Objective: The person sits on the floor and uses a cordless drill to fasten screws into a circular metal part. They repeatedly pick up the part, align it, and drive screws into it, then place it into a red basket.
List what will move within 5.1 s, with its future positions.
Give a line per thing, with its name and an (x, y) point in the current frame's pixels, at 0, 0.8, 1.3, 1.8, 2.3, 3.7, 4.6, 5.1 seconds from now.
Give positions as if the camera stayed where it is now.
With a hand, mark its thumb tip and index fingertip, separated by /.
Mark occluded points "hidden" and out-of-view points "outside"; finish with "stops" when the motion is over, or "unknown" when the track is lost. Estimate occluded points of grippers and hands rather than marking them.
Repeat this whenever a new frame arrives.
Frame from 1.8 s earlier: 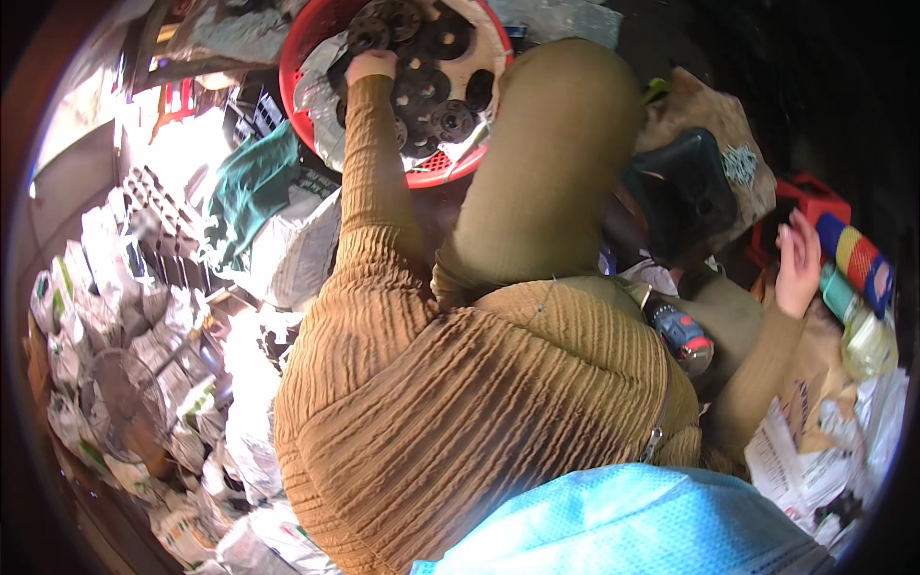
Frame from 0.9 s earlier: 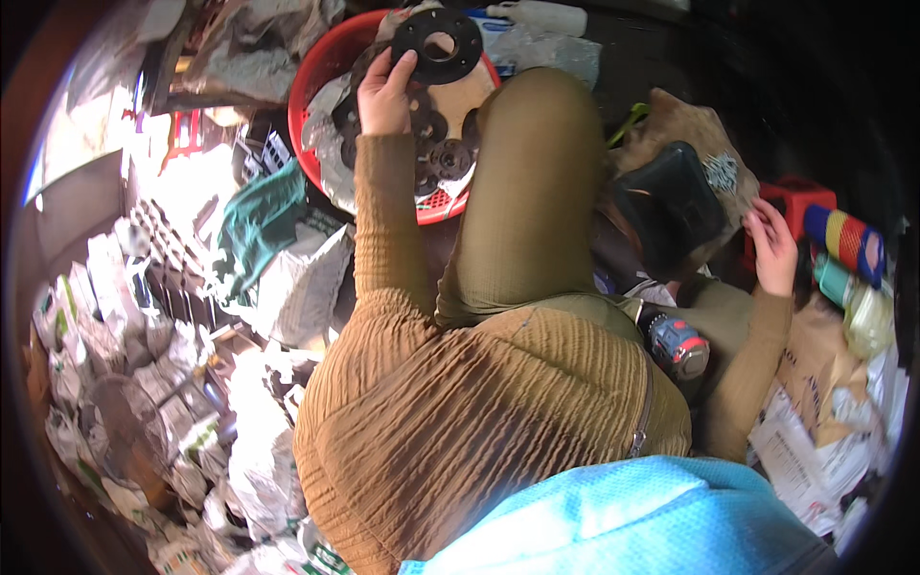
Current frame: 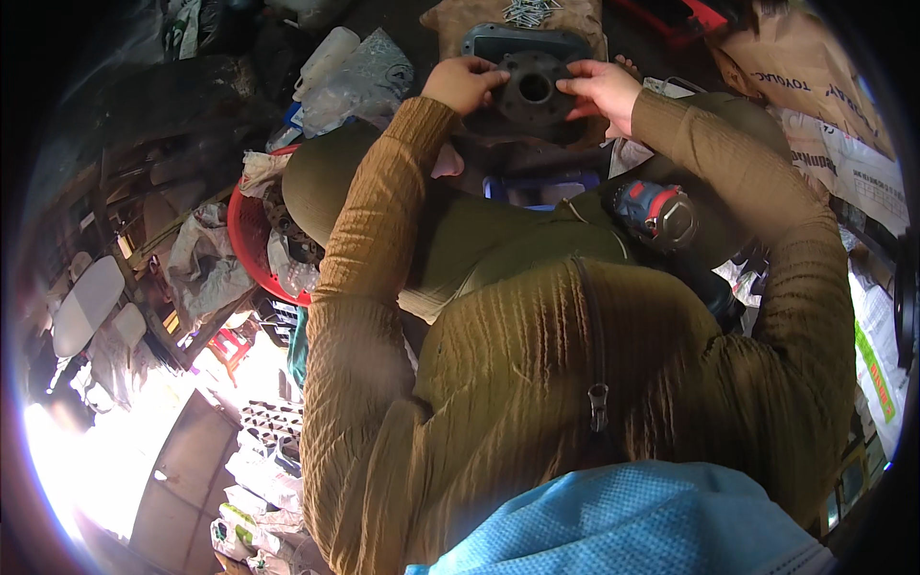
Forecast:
black round flange with holes: (533, 91) (573, 10) (537, 69) (530, 79) (537, 99) (532, 80) stops
blue and red cordless drill: (655, 216) (655, 216) (655, 216) (655, 216) (655, 216) (655, 216) (655, 216) (675, 200)
left hand: (507, 80)/(496, 80) (528, 100)/(522, 62) (489, 50)/(496, 45) (502, 67)/(498, 63) (507, 86)/(499, 86) (500, 66)/(500, 61) (515, 7)/(509, 1) outside
right hand: (555, 84)/(552, 78) outside (565, 55)/(553, 49) (555, 71)/(552, 58) (559, 83)/(560, 79) (560, 67)/(554, 60) (704, 276)/(699, 240) (673, 272)/(681, 217)

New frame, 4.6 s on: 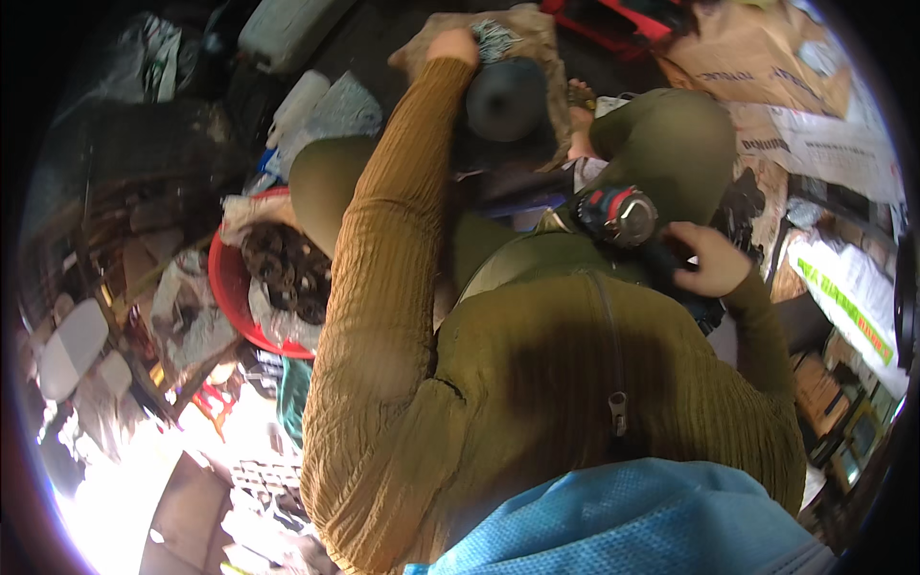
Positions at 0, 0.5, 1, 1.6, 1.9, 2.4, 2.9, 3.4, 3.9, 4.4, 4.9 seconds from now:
black round flange with holes: (503, 102) (503, 102) (503, 102) (503, 102) (503, 102) (503, 102) (503, 102) (503, 102) (507, 101) (520, 96) (527, 94)
blue and red cordless drill: (620, 218) (637, 200) (721, 222) (723, 222) (760, 226) (745, 206) (743, 182) (673, 103) (610, 56) (601, 35) (596, 30)
left hand: (475, 43)/(468, 38) (450, 34)/(447, 28) (446, 34)/(441, 31) (497, 48)/(497, 45) (521, 104)/(518, 92) (535, 109)/(533, 94) (529, 109)/(527, 94) (507, 114)/(486, 62) (524, 132)/(486, 63) (533, 131)/(488, 59) (537, 122)/(493, 57)
right hand: (678, 268)/(667, 236) (648, 269)/(648, 217) (682, 284)/(686, 262) (677, 277)/(688, 245) (690, 287)/(696, 237) (696, 270)/(688, 216) (702, 250)/(703, 225) (694, 189)/(689, 147) (635, 106)/(635, 94) (643, 85)/(613, 68) (639, 72)/(614, 59)

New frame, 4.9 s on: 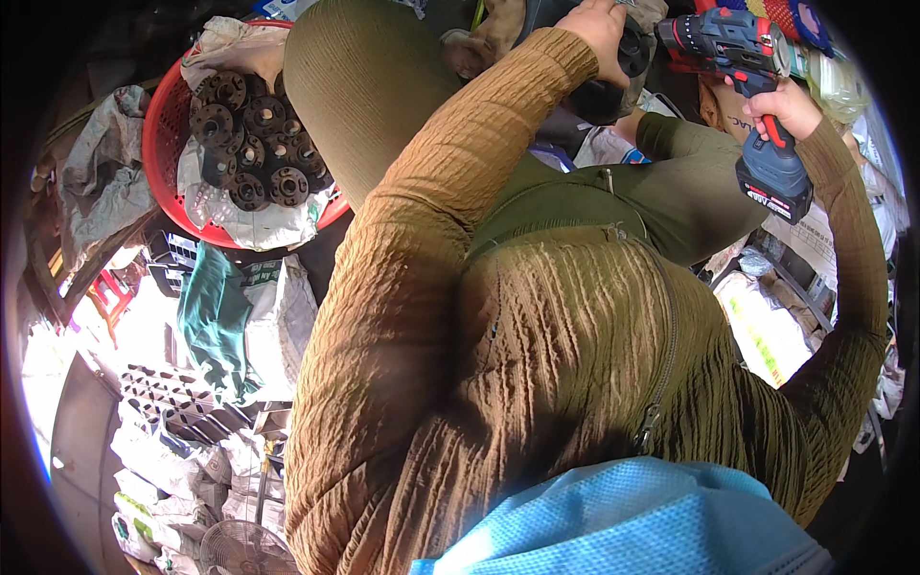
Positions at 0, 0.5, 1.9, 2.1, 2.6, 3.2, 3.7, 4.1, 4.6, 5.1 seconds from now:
black round flange with holes: (630, 50) (620, 43) (609, 52) (609, 51) (607, 42) (602, 42) (602, 42) (602, 42) hidden hidden
blue and red cordless drill: (733, 52) (727, 44) (707, 52) (704, 48) (764, 97) (794, 208) (799, 231) (807, 231) (795, 192) (795, 194)
left hand: (625, 78)/(615, 4) (611, 77)/(610, 4) (601, 86)/(604, 11) (599, 86)/(602, 11) (613, 55)/(596, 1) outside outside outside (658, 15)/(667, 21) (669, 21)/(673, 35)
right hand: (751, 103)/(728, 78) (747, 100)/(724, 76) (729, 97)/(713, 73) (726, 97)/(709, 72) (747, 153)/(743, 152) (770, 244)/(759, 199) (763, 266)/(760, 213) (768, 264)/(765, 210) (745, 234)/(747, 214) (742, 229)/(748, 212)

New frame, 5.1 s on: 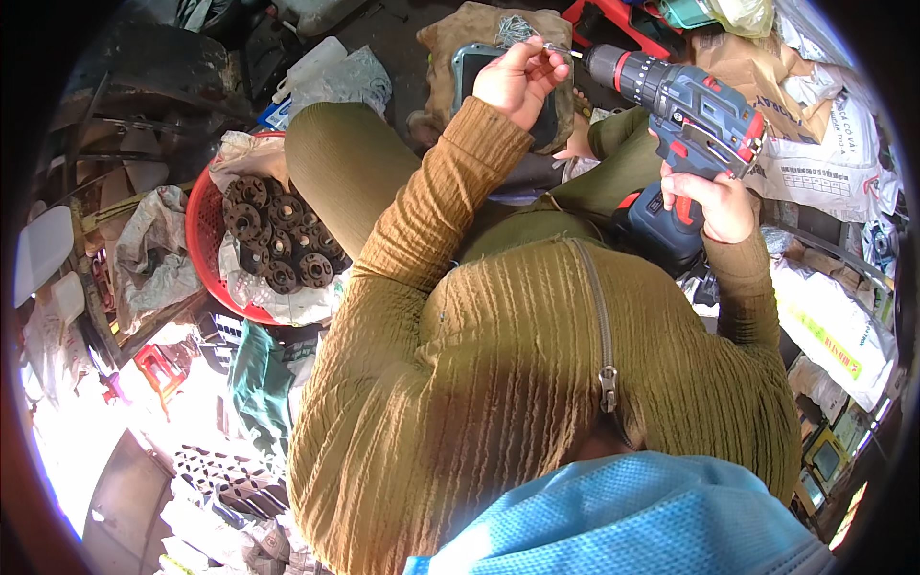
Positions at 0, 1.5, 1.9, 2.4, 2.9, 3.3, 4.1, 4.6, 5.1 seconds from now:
blue and red cordless drill: (703, 118) (574, 30) (564, 26) (567, 26) (607, 26) (691, 149) (637, 205) (622, 195) (622, 195)
small silver screw: (555, 47) hidden hidden hidden hidden (559, 121) (563, 162) hidden hidden
left hand: (533, 39)/(543, 48) (530, 110)/(503, 64) (531, 112)/(502, 63) (533, 115)/(507, 66) (532, 112)/(509, 64) (527, 133)/(490, 59) (523, 127)/(495, 64) (519, 119)/(497, 65) (513, 114)/(497, 67)
right hand: (670, 180)/(668, 162) (616, 60)/(589, 51) (604, 48)/(583, 41) (602, 45)/(575, 37) (632, 80)/(616, 75) (694, 210)/(669, 178) (647, 250)/(638, 222) (539, 111)/(522, 43) (507, 118)/(505, 56)

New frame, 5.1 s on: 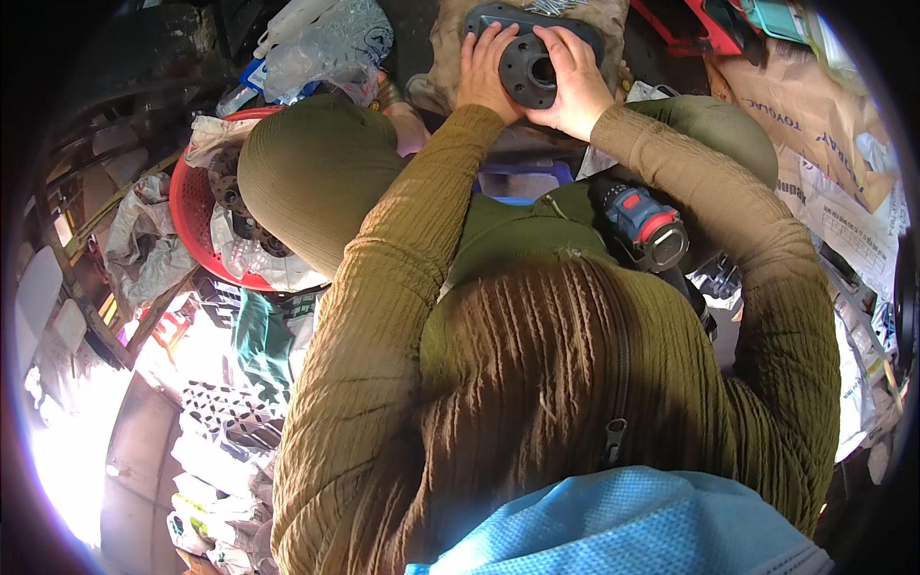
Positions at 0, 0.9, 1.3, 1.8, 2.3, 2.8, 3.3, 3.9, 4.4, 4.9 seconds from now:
black round flange with holes: (535, 72) (536, 68) (536, 70) (543, 67) (544, 62) (548, 61) (552, 65) (555, 63) (558, 65) (551, 61)
blue and red cordless drill: (644, 229) (644, 229) (644, 229) (644, 229) (640, 229) (776, 180) (664, 31) (628, 22) (614, 19) (612, 29)
small silver screw: hidden hidden hidden hidden hidden (561, 64) (526, 45) hidden hidden hidden
left hand: (537, 90)/(523, 34) (541, 85)/(526, 32) (541, 88)/(526, 31) (551, 97)/(523, 30) (560, 97)/(522, 23) stops
right hand: (528, 102)/(534, 27) (523, 97)/(537, 26) (534, 99)/(535, 27) (592, 81)/(591, 15) (643, 263)/(652, 224) (749, 261)/(718, 177) (684, 103)/(656, 77) (664, 83)/(652, 69) (652, 65)/(641, 55) (645, 87)/(641, 84)

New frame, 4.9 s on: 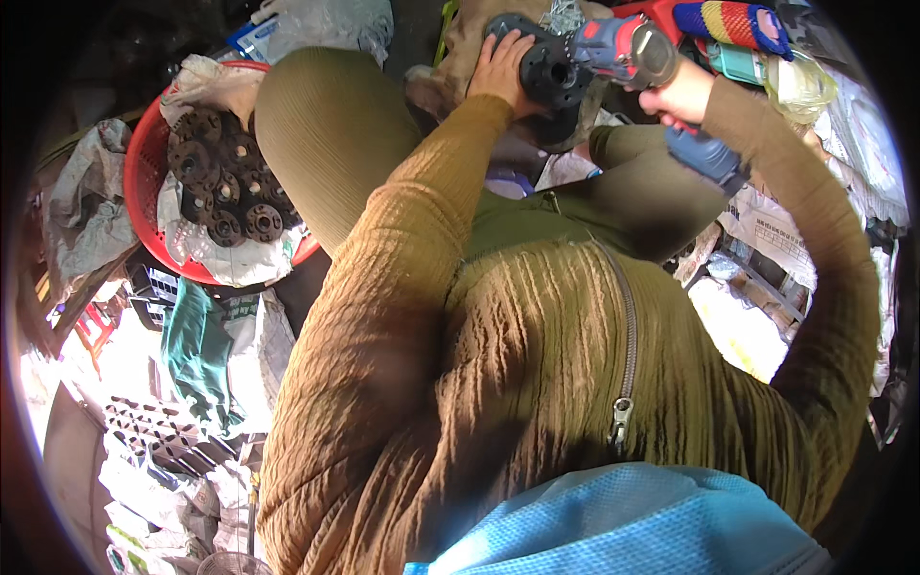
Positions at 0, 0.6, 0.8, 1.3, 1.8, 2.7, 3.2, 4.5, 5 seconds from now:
blue and red cordless drill: (630, 55) (637, 21) (616, 23) (665, 33) (705, 85) (696, 109) (674, 104) (652, 103) (646, 102)
left hand: (551, 105)/(539, 41) (550, 101)/(532, 39) (550, 103)/(535, 41) (537, 35)/outside (566, 34)/(567, 23) (509, 90)/(520, 34) (546, 102)/(537, 30) (550, 88)/(543, 38) (553, 91)/(544, 40)
right hand: (645, 102)/(640, 100) (627, 58)/(624, 61) (613, 59)/(615, 66) (664, 84)/(639, 62) (692, 138)/(663, 98) (696, 161)/(672, 136) (678, 157)/(675, 160) (669, 155)/(663, 145) (658, 148)/(662, 147)

